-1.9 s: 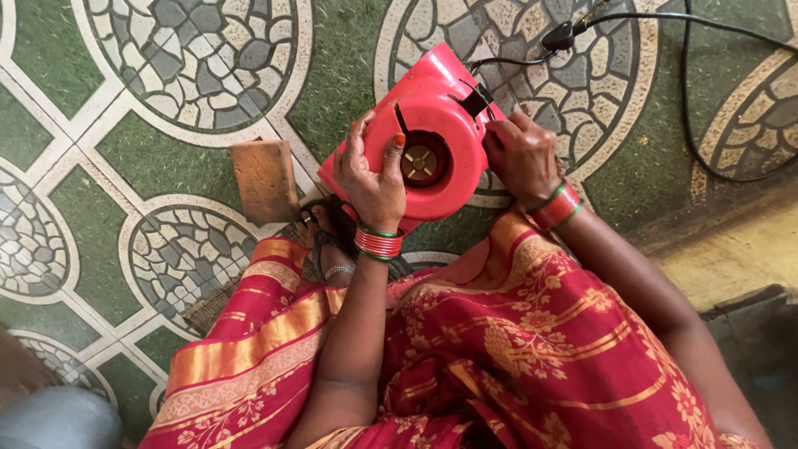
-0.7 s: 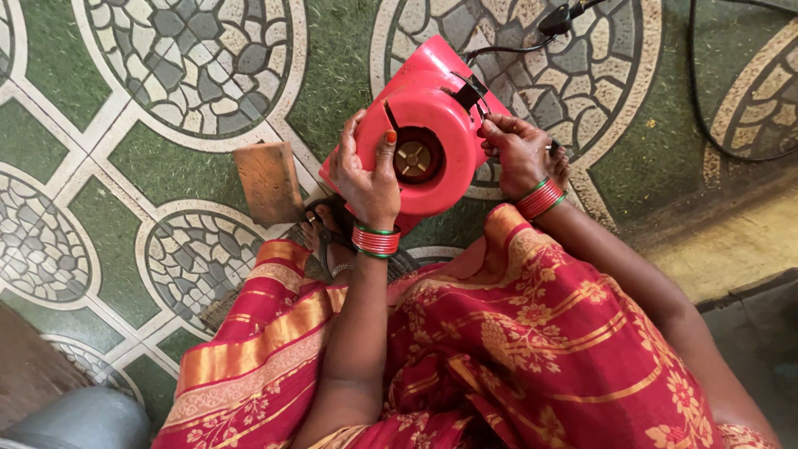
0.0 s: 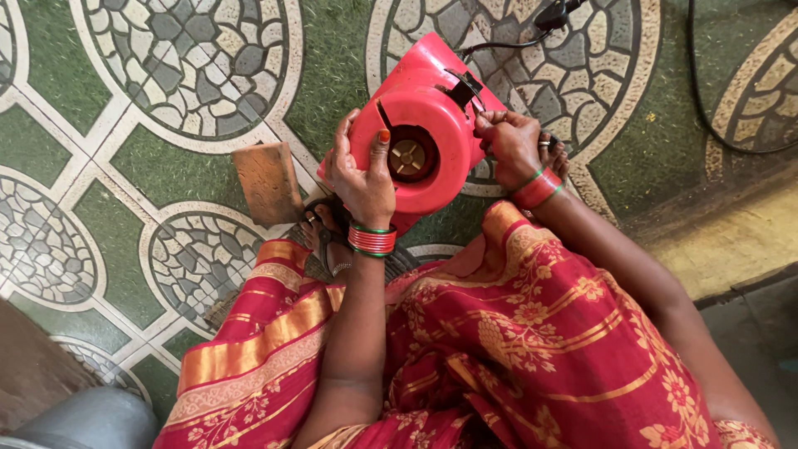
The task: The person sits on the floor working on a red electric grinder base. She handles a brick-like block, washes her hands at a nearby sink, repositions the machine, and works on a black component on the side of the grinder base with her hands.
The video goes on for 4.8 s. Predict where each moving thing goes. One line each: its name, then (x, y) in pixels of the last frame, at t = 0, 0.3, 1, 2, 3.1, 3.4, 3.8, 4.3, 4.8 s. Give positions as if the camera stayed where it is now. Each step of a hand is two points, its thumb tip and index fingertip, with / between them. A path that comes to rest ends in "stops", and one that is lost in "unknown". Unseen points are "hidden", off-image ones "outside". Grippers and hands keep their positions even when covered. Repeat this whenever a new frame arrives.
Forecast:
red electric grinder base: (415, 131) (414, 132) (414, 131) (413, 133) (415, 132) (417, 131) (417, 138) (423, 164) (423, 163)
small thin stick: (478, 107) (478, 107) (474, 105) (462, 111) (465, 89) (466, 83) (468, 102) (470, 124) (472, 143)
left hand: (386, 130)/(357, 113) (387, 130)/(357, 113) (382, 129)/(355, 113) (379, 129)/(352, 112) (385, 137)/(356, 110) (386, 146)/(358, 113) (389, 155)/(369, 113) (395, 198)/(401, 146) (390, 202)/(397, 152)
right hand: (480, 118)/(480, 123) (480, 118)/(479, 120) (475, 119)/(474, 123) (469, 124)/(473, 123) (524, 115)/(526, 114) (496, 73)/(495, 73) (493, 107)/(495, 110) (532, 132)/(519, 130) (483, 135)/(480, 128)

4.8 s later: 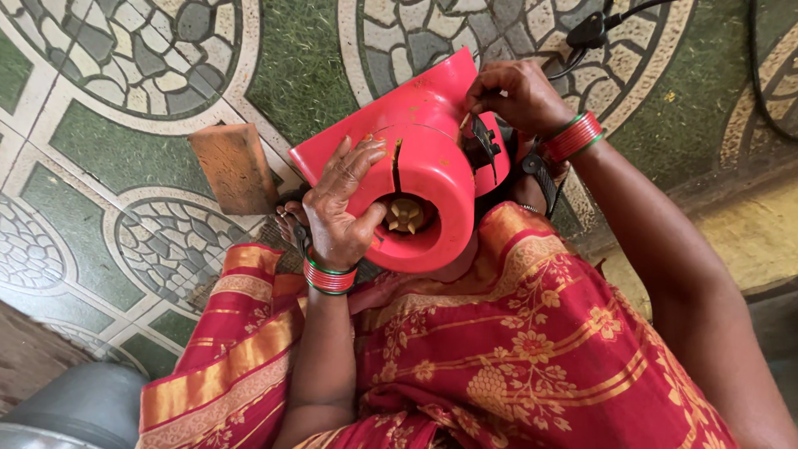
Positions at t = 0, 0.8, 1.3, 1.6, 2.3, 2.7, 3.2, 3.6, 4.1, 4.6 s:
small thin stick: (465, 120) (464, 130) (460, 137) (466, 128) (461, 126) (458, 126) (466, 126) (461, 130) (455, 140) (459, 132)
left hand: (372, 202)/(379, 149) (378, 185)/(375, 154) stops
right hand: (477, 110)/(475, 103) (474, 114)/(464, 110) (470, 111)/(460, 111) (470, 99)/(461, 104) (472, 105)/(465, 101) (470, 111)/(463, 105) (467, 109)/(459, 111) (460, 113)/(452, 114) (460, 114)/(450, 114) (461, 110)/(456, 110)

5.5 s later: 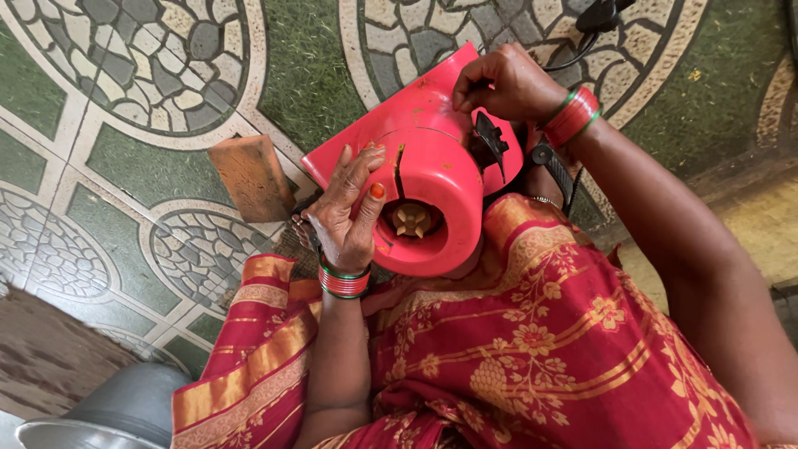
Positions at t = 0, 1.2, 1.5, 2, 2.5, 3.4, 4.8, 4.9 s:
small thin stick: hidden hidden hidden hidden (484, 92) (550, 63) (546, 67) (545, 69)
left hand: (380, 185)/(378, 155) (378, 183)/(376, 155) (377, 183)/(375, 152) (376, 183)/(375, 154) (372, 170)/(375, 141) (398, 165)/(390, 132) stops
right hand: (470, 105)/(459, 106) (445, 109)/(438, 104) (445, 111)/(440, 108) (452, 116)/(445, 118) (498, 64)/(500, 57) (575, 48)/(579, 36) (568, 57)/(575, 48) (567, 59)/(573, 48)

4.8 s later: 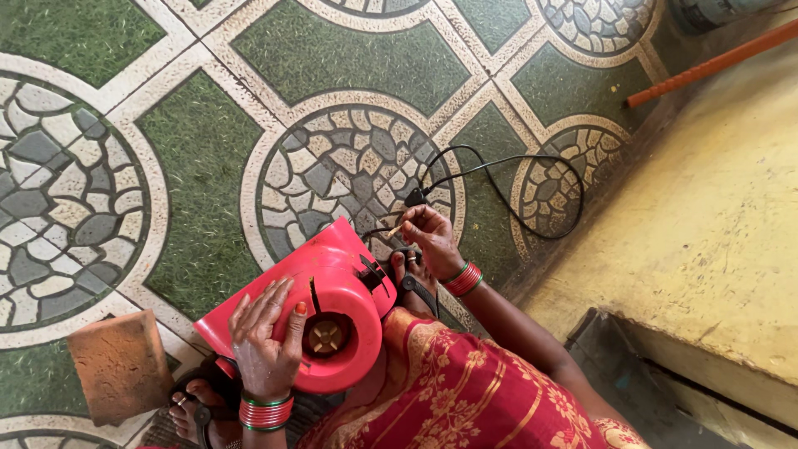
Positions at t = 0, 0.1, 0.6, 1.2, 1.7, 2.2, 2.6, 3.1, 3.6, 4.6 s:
small thin stick: (394, 231) (393, 231) (386, 236) (378, 240) (351, 269) (355, 272) (359, 270) hidden hidden hidden
right hand: (406, 224)/(408, 219) (405, 224)/(407, 219) (398, 229)/(399, 224) (389, 231)/(390, 224) (350, 257)/(350, 255) (349, 260)/(350, 260) (353, 260)/(351, 259) (361, 275)/(360, 271) (367, 283)/(362, 272) (358, 283)/(327, 252)

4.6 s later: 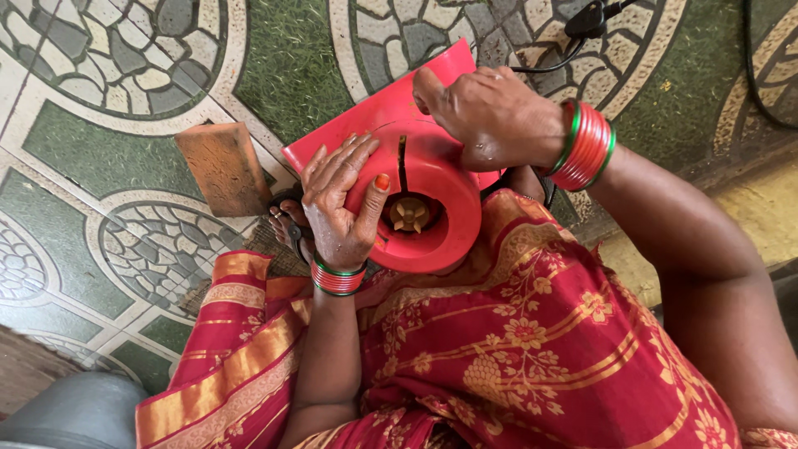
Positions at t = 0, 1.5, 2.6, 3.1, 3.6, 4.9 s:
small thin stick: hidden (473, 105) (466, 126) (466, 124) hidden (493, 145)
right hand: (463, 141)/(432, 92) (483, 91)/(476, 76) (476, 110)/(471, 112) (477, 107)/(471, 105) (489, 118)/(484, 111) (510, 152)/(506, 145)

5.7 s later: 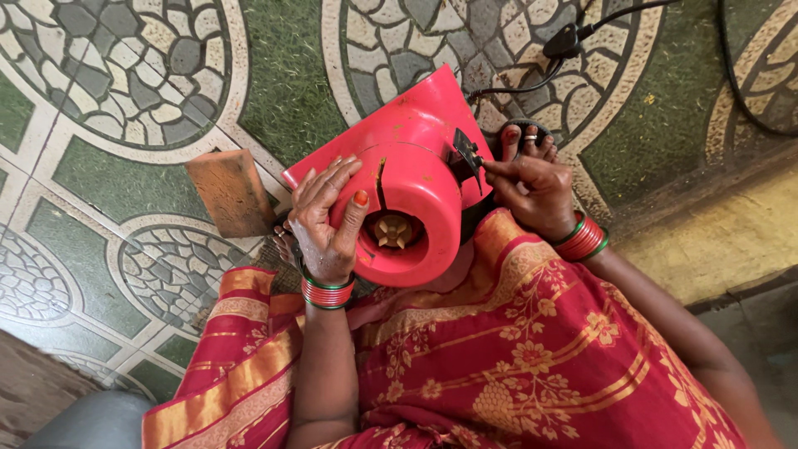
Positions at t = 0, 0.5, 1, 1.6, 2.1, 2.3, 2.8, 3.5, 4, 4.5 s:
small thin stick: (479, 161) (474, 154) (480, 161) (482, 154) (479, 149) (474, 141) (484, 154) (486, 167) (487, 158) (481, 160)
right hand: (493, 172)/(490, 161) (490, 167)/(485, 156) (493, 173)/(490, 163) (503, 164)/(495, 151) (512, 156)/(493, 146) (495, 154)/(484, 141) (510, 155)/(492, 151) (511, 162)/(503, 164) (516, 155)/(508, 155) (503, 161)/(494, 154)

